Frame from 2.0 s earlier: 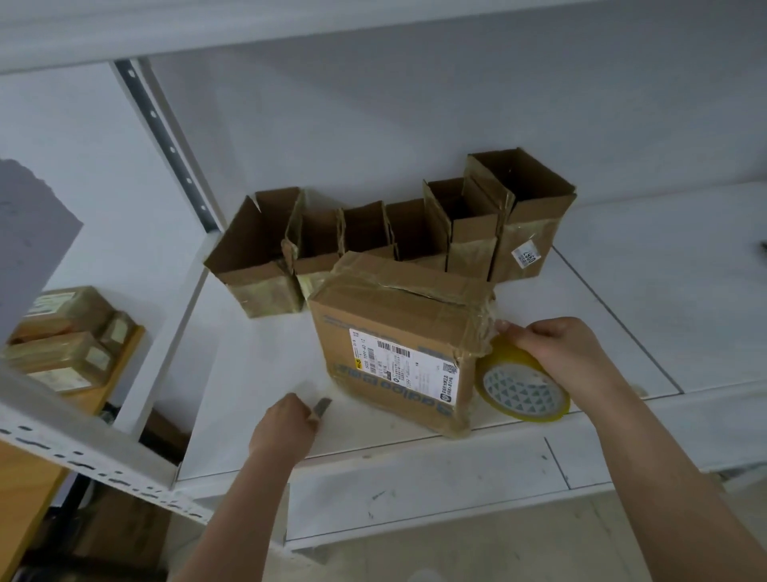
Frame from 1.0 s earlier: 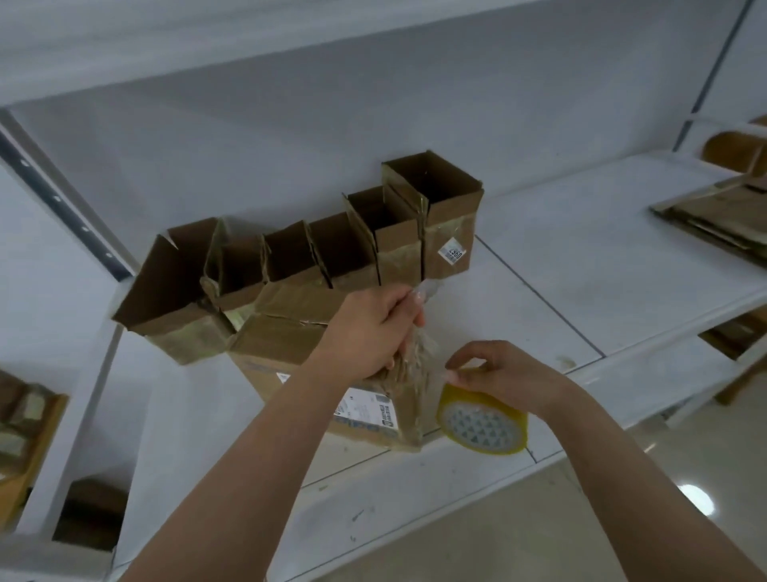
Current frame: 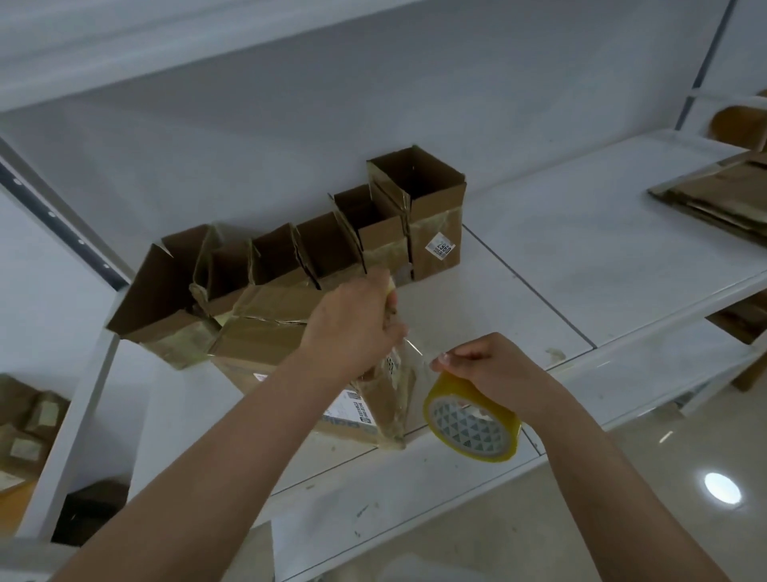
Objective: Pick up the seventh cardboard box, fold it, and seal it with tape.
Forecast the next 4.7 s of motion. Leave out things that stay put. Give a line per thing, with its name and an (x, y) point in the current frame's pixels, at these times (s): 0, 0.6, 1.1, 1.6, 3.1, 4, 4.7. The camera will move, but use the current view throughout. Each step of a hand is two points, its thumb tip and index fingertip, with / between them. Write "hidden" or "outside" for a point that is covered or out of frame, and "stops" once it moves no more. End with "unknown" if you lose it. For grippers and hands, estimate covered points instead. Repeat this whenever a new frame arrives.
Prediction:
labeled cardboard box with closed flaps: (312, 366) (311, 368) (317, 369) (313, 371) (301, 365) (268, 373) (268, 373)
yellow tape roll: (471, 416) (443, 434) (470, 424) (459, 437) (441, 380) (379, 385) (350, 393)
yellow utility knife: (389, 300) (399, 327) (408, 349) hidden (330, 353) (283, 306) (169, 366)
left hand: (410, 319)/(394, 302) (400, 322)/(397, 301) (401, 339)/(387, 350) (405, 330)/(392, 316) (325, 372)/(352, 349) (338, 303)/(336, 332) (205, 345)/(212, 384)
right hand: (437, 352)/(427, 367) (413, 372)/(404, 386) (439, 353)/(429, 365) (430, 368)/(418, 380) (434, 312)/(413, 321) (344, 311)/(333, 344) (314, 336)/(322, 325)

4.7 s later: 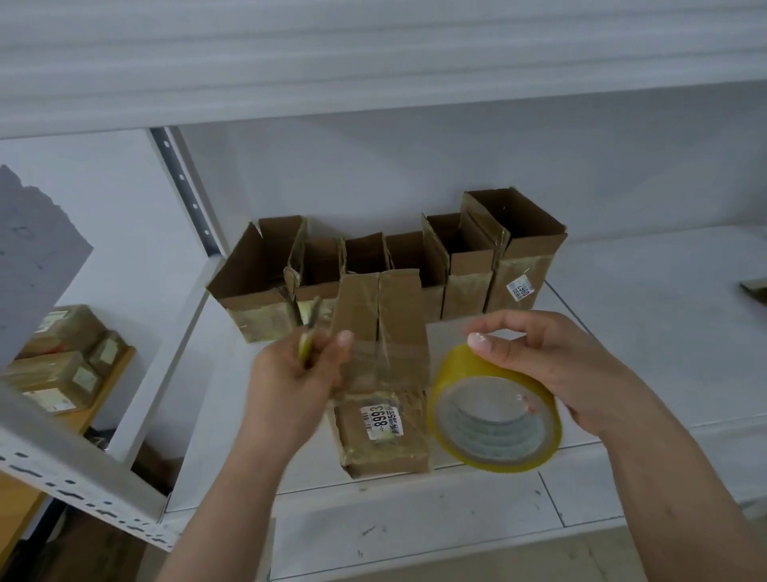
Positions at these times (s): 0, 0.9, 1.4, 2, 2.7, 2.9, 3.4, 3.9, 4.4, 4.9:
labeled cardboard box with closed flaps: (380, 370) (380, 370) (380, 370) (377, 369) (379, 372) (379, 372) (377, 375) (383, 373) (374, 362) (364, 358)
yellow tape roll: (494, 409) (478, 435) (478, 436) (471, 434) (518, 444) (515, 462) (520, 475) (519, 439) (535, 402) (543, 406)
yellow utility knife: (307, 340) (298, 394) (297, 418) (419, 332) (440, 383) (443, 382) (426, 341) (410, 321) (396, 302) (372, 335)
left hand: (342, 329)/(336, 366) (320, 381)/(321, 415) (321, 404)/(314, 422) (427, 318)/(419, 363) (451, 373)/(422, 394) (448, 371)/(423, 389) (421, 364)/(416, 354) (434, 310)/(385, 287) (408, 311)/(394, 306) (451, 314)/(416, 297)
right hand: (481, 348)/(462, 339) (435, 389)/(441, 384) (429, 386)/(438, 383) (457, 395)/(446, 387) (480, 384)/(472, 400) (474, 388)/(481, 410) (480, 406)/(476, 424) (493, 372)/(483, 385) (526, 336)/(516, 345) (543, 340)/(532, 346)

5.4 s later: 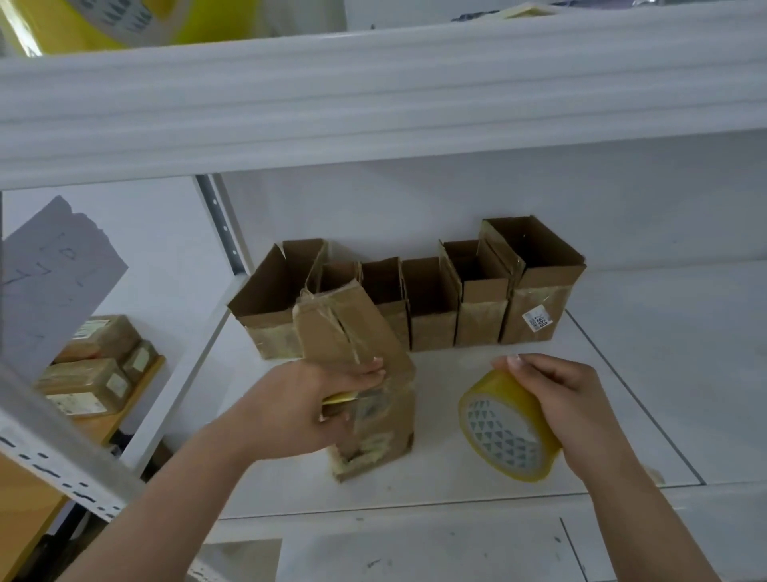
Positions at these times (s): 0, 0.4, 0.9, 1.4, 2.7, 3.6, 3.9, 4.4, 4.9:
labeled cardboard box with closed flaps: (357, 378) (337, 381) (337, 381) (337, 381) (337, 381) (344, 378) (348, 380) stops
yellow tape roll: (509, 425) (470, 429) (424, 441) (460, 399) (435, 423) (455, 439) (473, 428) (492, 434) (466, 460)
yellow utility knife: (342, 397) (295, 363) (338, 355) (227, 391) (281, 334) (378, 341) (408, 370) (419, 379) (405, 350)
left hand: (355, 411)/(393, 371) (340, 367)/(351, 363) (389, 360)/(359, 384) (262, 377)/(257, 416) (293, 319)/(317, 366) (387, 333)/(382, 366) (421, 364)/(397, 395) (416, 378)/(398, 393) (406, 372)/(396, 367)
right hand: (508, 353)/(491, 356) (456, 354)/(436, 352) (431, 379)/(406, 367) (416, 355)/(428, 359) (393, 373)/(404, 380) (417, 400)/(414, 390) (444, 388)/(431, 387) (447, 374)/(442, 388) (437, 401)/(427, 406)

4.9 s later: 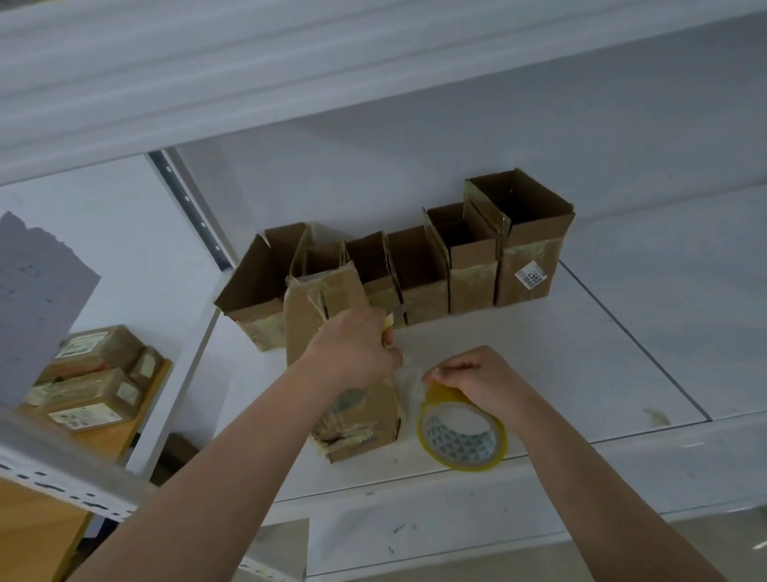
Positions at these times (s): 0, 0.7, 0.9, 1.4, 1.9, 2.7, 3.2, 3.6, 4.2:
yellow tape roll: (461, 427) (487, 405) (488, 402) (497, 420) (501, 387) (517, 359) (501, 384) (475, 398) (475, 398)
yellow utility knife: (388, 325) (412, 353) (422, 354) (386, 323) (432, 301) (384, 306) (265, 435) (217, 479) (217, 479)
left hand: (393, 347)/(382, 344) (422, 344)/(392, 370) (420, 344)/(395, 367) (389, 353)/(382, 348) (485, 309)/(443, 329) (417, 301)/(416, 328) (267, 442)/(267, 433) (261, 344)/(274, 315) (332, 399)/(319, 341)
right hand: (430, 372)/(420, 379) (446, 347)/(436, 352) (448, 345)/(438, 357) (463, 360)/(455, 369) (474, 323)/(463, 328) (510, 337)/(508, 321) (476, 394)/(484, 369) (342, 329)/(340, 305) (339, 385)/(336, 342)

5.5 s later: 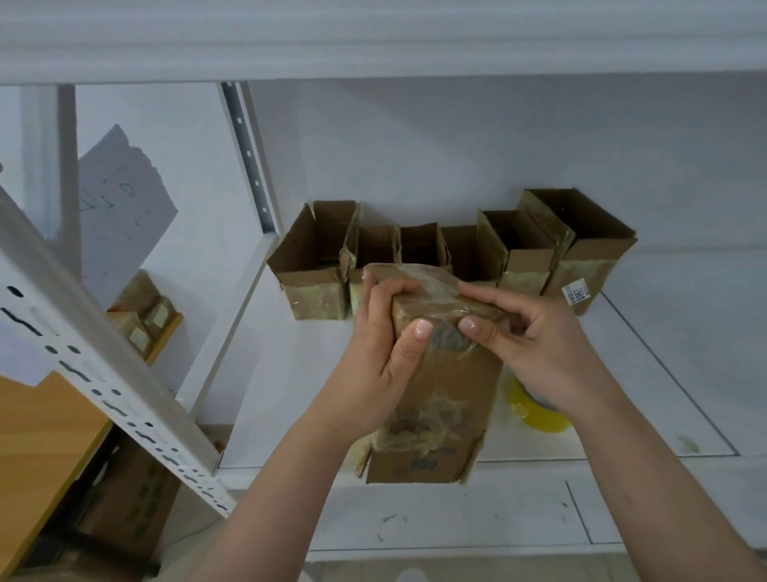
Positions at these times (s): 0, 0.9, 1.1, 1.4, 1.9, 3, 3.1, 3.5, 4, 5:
labeled cardboard box with closed flaps: (429, 374) (437, 373) (436, 373) (446, 364) (434, 360) (402, 359) (399, 343) (440, 371) (448, 359) (428, 360)
left hand: (437, 310)/(425, 284) (426, 316)/(418, 293) (407, 304)/(403, 279) (423, 304)/(416, 276) (443, 370)/(439, 329) (460, 335)/(405, 265) (452, 347)/(436, 251) (426, 404)/(475, 300) (405, 349)/(447, 276) (412, 383)/(412, 331)
right hand: (468, 321)/(457, 279) (484, 316)/(503, 349) (543, 284)/(506, 323) (490, 292)/(472, 268) (462, 355)/(453, 316) (510, 325)/(490, 309) (557, 281)/(546, 270) (480, 295)/(471, 293) (470, 324)/(471, 285) (434, 385)/(441, 320)

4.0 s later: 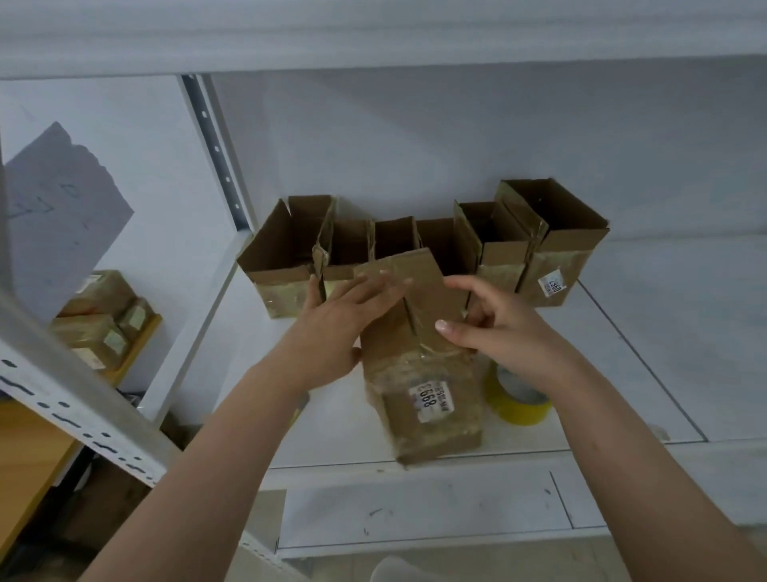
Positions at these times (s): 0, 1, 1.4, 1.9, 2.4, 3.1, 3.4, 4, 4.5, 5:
labeled cardboard box with closed flaps: (417, 356) (393, 360) (392, 362) (398, 366) (396, 387) (398, 386) (407, 387) (407, 385) (404, 385) (399, 367)
left hand: (373, 348)/(411, 273) (375, 384)/(376, 331) (378, 383)/(375, 331) (332, 321)/(341, 280) (381, 318)/(394, 295) (368, 313)/(369, 291) (378, 315)/(377, 293) (372, 311)/(370, 291) (371, 317)/(368, 297) (391, 349)/(387, 320)
right hand: (434, 322)/(436, 281) (394, 386)/(406, 318) (391, 382)/(409, 325) (410, 350)/(424, 299) (424, 333)/(429, 293) (486, 292)/(456, 320) (437, 324)/(468, 351) (472, 315)/(453, 342) (445, 322)/(457, 342) (418, 356)/(422, 305)

